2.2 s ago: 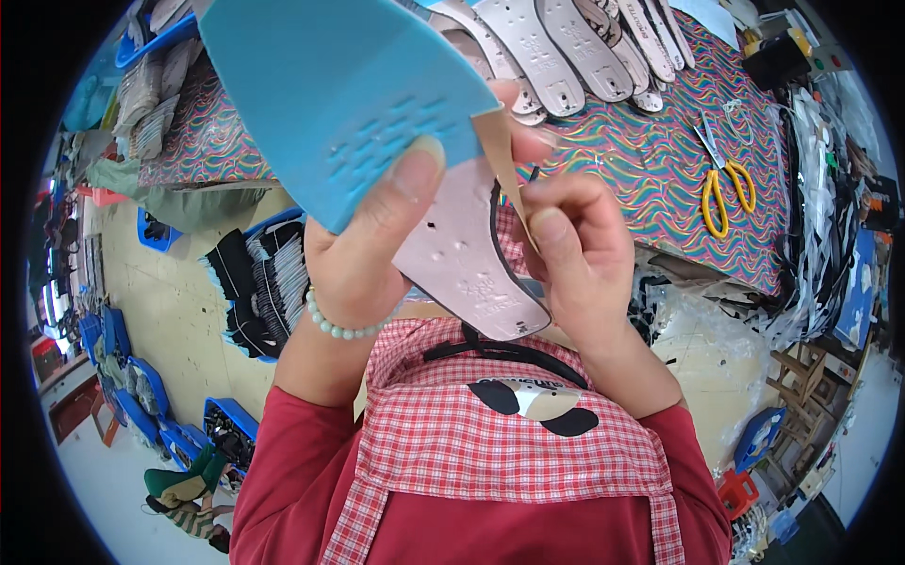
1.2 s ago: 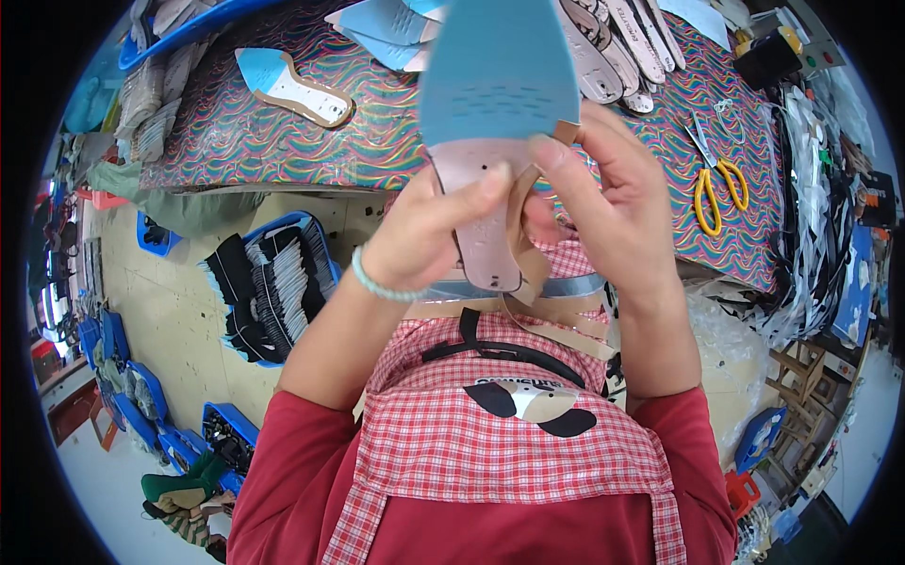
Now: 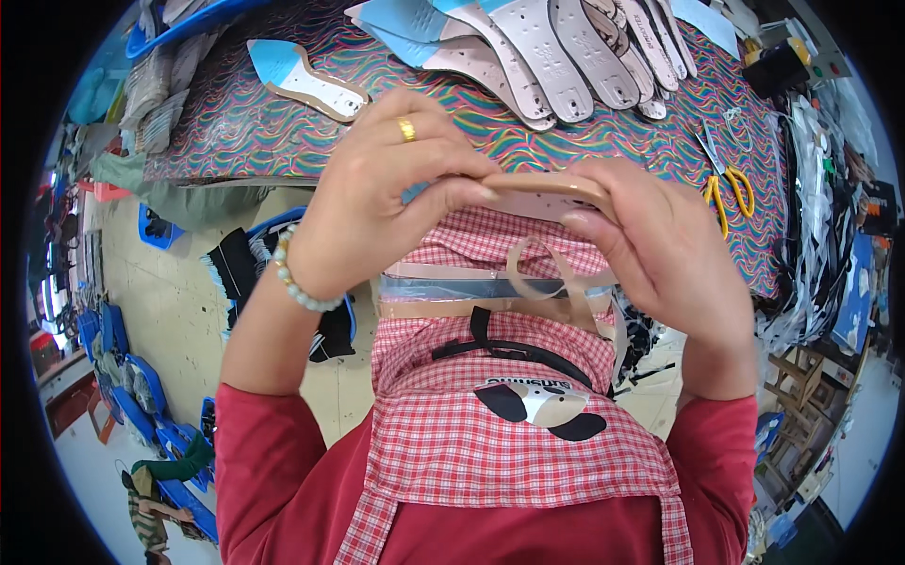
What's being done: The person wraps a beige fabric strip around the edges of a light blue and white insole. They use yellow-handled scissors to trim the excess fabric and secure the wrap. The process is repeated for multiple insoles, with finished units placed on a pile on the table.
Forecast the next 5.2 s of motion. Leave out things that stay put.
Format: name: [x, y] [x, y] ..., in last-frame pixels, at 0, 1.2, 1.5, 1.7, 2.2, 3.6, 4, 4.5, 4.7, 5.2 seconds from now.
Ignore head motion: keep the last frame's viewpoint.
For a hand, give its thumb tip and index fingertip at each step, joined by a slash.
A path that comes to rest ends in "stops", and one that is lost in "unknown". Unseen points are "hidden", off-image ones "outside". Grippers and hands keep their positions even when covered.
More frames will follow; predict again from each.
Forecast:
light blue and white insole: [488, 195] [463, 207] [432, 201] [477, 201] [206, 151] [522, 123] [532, 148] [412, 300] [286, 76] [275, 79]
beige fabric strip: [559, 268] [522, 214] [511, 216] [537, 204] [363, 252] [603, 152] [603, 152] [603, 152] [518, 159] [695, 333]
yellow-handled scissors: [723, 181] [723, 181] [723, 181] [723, 181] [723, 181] [676, 246] [722, 195] stops
left hand: [480, 207]/[486, 167] [523, 218]/[562, 182] [483, 182]/[503, 173] [514, 200]/[524, 171] [238, 205]/[248, 190] [564, 111]/[571, 118] [519, 108]/[568, 96] [471, 362]/[544, 276] [327, 136]/[327, 73] [547, 305]/[558, 286]
right hand: [565, 234]/[563, 174] [531, 215]/[520, 196] [529, 229]/[514, 215] [542, 221]/[532, 208] [697, 189]/[716, 161] [641, 255]/[667, 205] [579, 205]/[585, 214] [536, 225]/[528, 209] [631, 122]/[639, 125] [881, 397]/[883, 393]

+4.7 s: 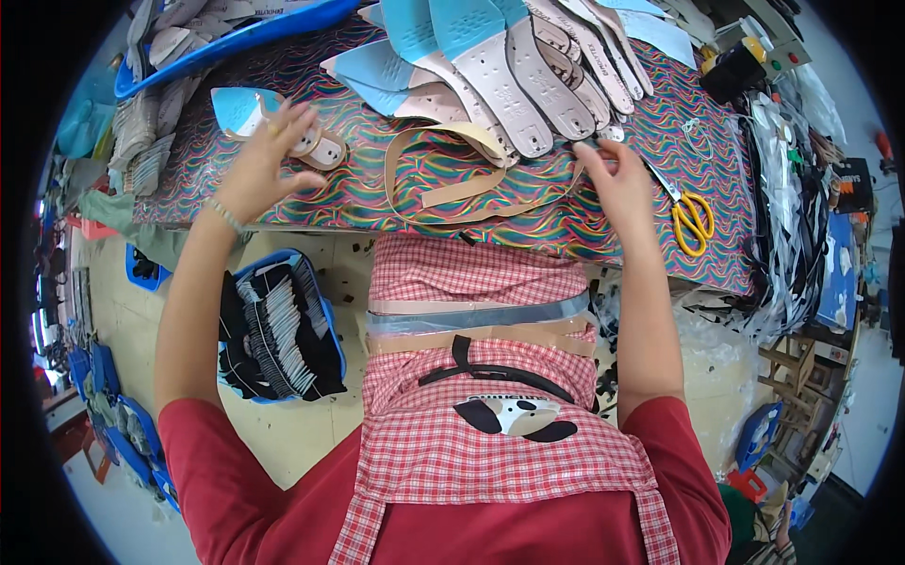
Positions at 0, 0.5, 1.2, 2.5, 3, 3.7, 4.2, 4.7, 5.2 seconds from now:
light blue and white insole: [485, 66] [485, 66] [475, 61] [463, 237] [455, 232] [456, 236] [483, 192] [444, 184] [337, 198]
beige fabric strip: [488, 198] [658, 338] [568, 231] [531, 266] [503, 262] [507, 254] [515, 250] [489, 275] [500, 257]
left hand: [314, 184]/[313, 123] [525, 329]/[533, 310] [519, 117]/[475, 63] [478, 221]/[481, 205] [468, 197]/[506, 166] [471, 204]/[498, 168] [507, 211]/[509, 183] [464, 183]/[505, 201] [325, 153]/[357, 168]
right hand: [591, 152]/[600, 153] [863, 365]/[865, 361] [538, 160]/[531, 157] [529, 220]/[530, 205] [503, 211]/[482, 213] [500, 301]/[496, 291] [531, 240]/[538, 232] [518, 203]/[525, 152] [499, 290]/[510, 237]

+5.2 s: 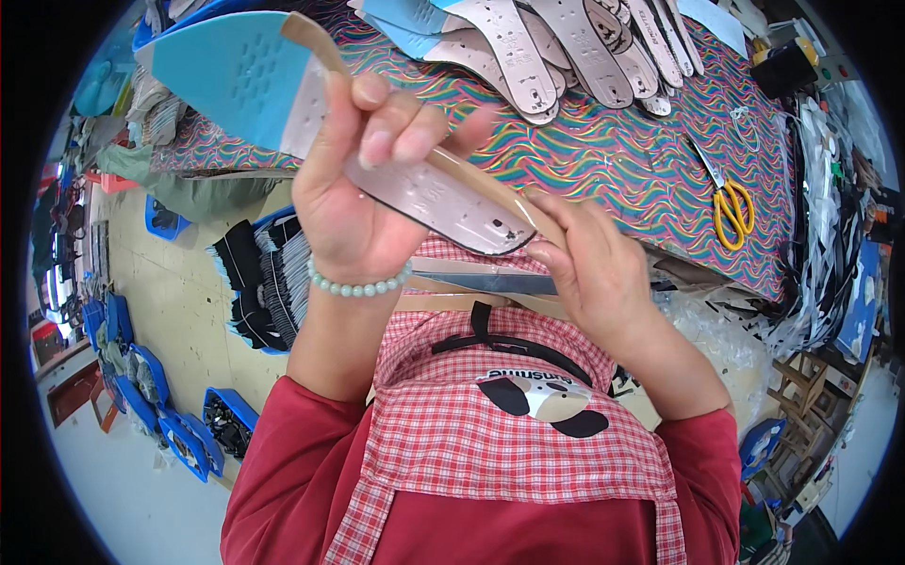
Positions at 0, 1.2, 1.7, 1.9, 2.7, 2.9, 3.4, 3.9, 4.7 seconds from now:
light blue and white insole: [339, 130] [592, 235] [509, 192] [515, 191] [389, 199] [426, 172] [378, 191] [459, 36] [567, 119]
beige fabric strip: [530, 212] [591, 277] [560, 225] [559, 213] [586, 196] [616, 187] [525, 233] [539, 148] [588, 161]
yellow-handled scissors: [727, 198] [727, 198] [727, 198] [727, 198] [727, 198] [727, 198] [727, 198] [725, 201] [609, 252]
left hand: [330, 81]/[363, 94] [546, 240]/[547, 210] [517, 185]/[531, 142] [517, 146]/[547, 124] [561, 180]/[546, 154] [581, 194]/[563, 174] [508, 209]/[493, 192] [465, 45]/[490, 40] [560, 120]/[581, 137]
right hand: [525, 255]/[543, 195] [638, 210]/[620, 141] [558, 216]/[573, 196] [526, 200]/[550, 180] [586, 200]/[565, 189] [626, 193]/[604, 169] [576, 241]/[571, 206] [731, 223]/[742, 194] [579, 278]/[614, 197]

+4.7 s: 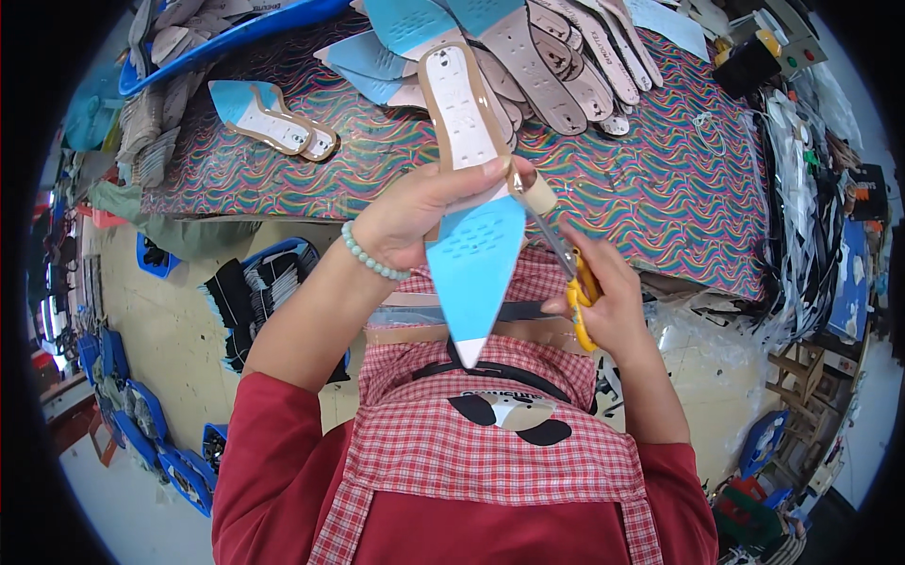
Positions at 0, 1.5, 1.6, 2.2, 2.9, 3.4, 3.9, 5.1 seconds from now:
light blue and white insole: [471, 184] [245, 122] [243, 121] [256, 130] stops
light blue and white insole: [526, 59] [526, 59] [526, 59] [501, 53] [479, 63] [196, 121] [432, 203] [413, 230]
light blue and white insole: hidden hidden hidden hidden [503, 65] [472, 52] [457, 67] [457, 67]
beige fabric strip: [537, 195] [470, 154] [475, 150] [532, 350] [524, 158] [478, 160] [549, 324] [495, 247]
yellow-handled scissors: [573, 275] [701, 191] stops
left hand: [505, 160]/[531, 171] [292, 150]/[295, 95] [303, 141]/[306, 92] [528, 63]/[476, 5] [489, 60]/[469, 7] [249, 133]/[229, 46] [441, 213]/[433, 180] [400, 193]/[479, 142]
right hand: [544, 304]/[571, 224] [575, 179]/[584, 170] [568, 183]/[588, 176] [606, 305]/[585, 292] [549, 22]/[530, 16] [534, 54]/[522, 37] [541, 281]/[535, 269] [497, 234]/[472, 219]

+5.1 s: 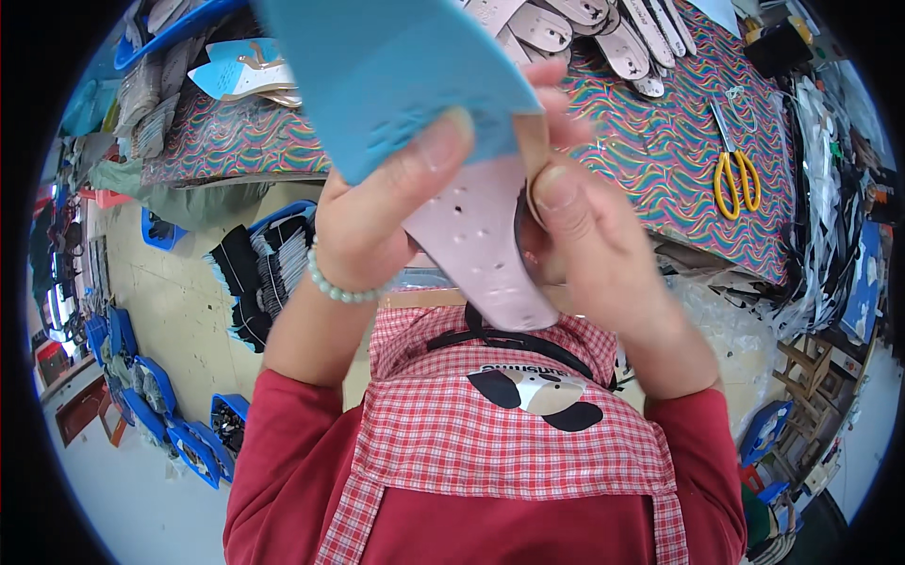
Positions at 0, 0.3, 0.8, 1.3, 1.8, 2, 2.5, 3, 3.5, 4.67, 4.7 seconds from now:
light blue and white insole: [445, 169] [411, 176] [498, 141] [486, 121] [497, 132] [433, 113] [353, 152] [496, 178] [547, 199] [459, 195] [458, 200]
beige fabric strip: [537, 198] [510, 212] [549, 199] [542, 216] [535, 211] [515, 222] [522, 221] [610, 187] [663, 197] [543, 224] [549, 221]
left hand: [433, 121]/[527, 73] [367, 125]/[482, 62] [529, 91]/[543, 77] [527, 146]/[527, 119] [509, 127]/[553, 144] [491, 110]/[505, 150] [349, 96]/[380, 121] [520, 183]/[512, 164] [551, 237]/[562, 192] [512, 183]/[554, 165] [487, 173]/[537, 162]
right hand: [542, 182]/[509, 166] [523, 253]/[515, 215] [501, 212]/[510, 207] [568, 171]/[570, 162] [563, 125]/[543, 95] [542, 180]/[532, 129] [518, 270]/[537, 214] [590, 200]/[600, 167] [656, 198]/[651, 123] [563, 208]/[544, 205] [571, 202]/[540, 210]

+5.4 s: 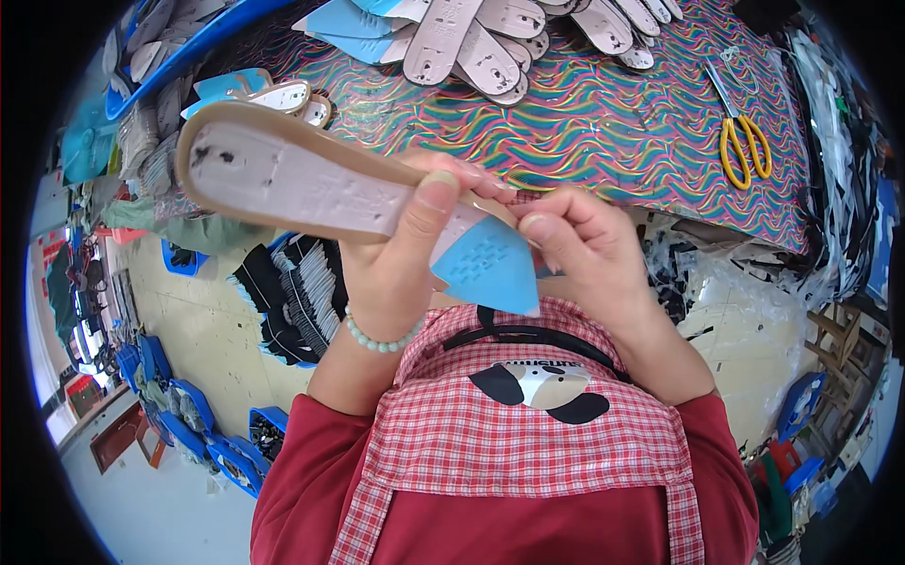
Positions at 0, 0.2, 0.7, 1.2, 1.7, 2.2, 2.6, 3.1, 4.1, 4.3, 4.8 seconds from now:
light blue and white insole: [379, 205] [407, 187] [461, 175] [483, 171] [455, 184] [444, 179] [454, 155] [511, 163] [210, 74] [250, 110] hidden
beige fabric strip: [502, 212] [516, 201] [533, 248] [534, 218] [522, 209] [541, 169] hidden hidden [503, 75] stops
yellow-handled scissors: [740, 133] [740, 133] [740, 133] [723, 159] [596, 222] [595, 259] [644, 216] [722, 140] stops
left hand: [446, 185]/[474, 180] [495, 184]/[505, 161] [515, 206]/[521, 175] [524, 174]/[528, 154] [484, 165]/[503, 150] [469, 156]/[503, 153] [493, 143]/[517, 140] [470, 151]/[481, 78] [261, 78]/[244, 33] [293, 126]/[276, 71] [389, 295]/[403, 295]
right hand: [522, 219]/[517, 220] [520, 217]/[531, 213] [572, 243]/[577, 208] [720, 181]/[729, 147] [537, 242]/[584, 153] [564, 300]/[576, 199] [632, 227]/[643, 164] [585, 190]/[590, 199] [606, 214]/[594, 210] [581, 222]/[573, 216] [405, 313]/[402, 302]

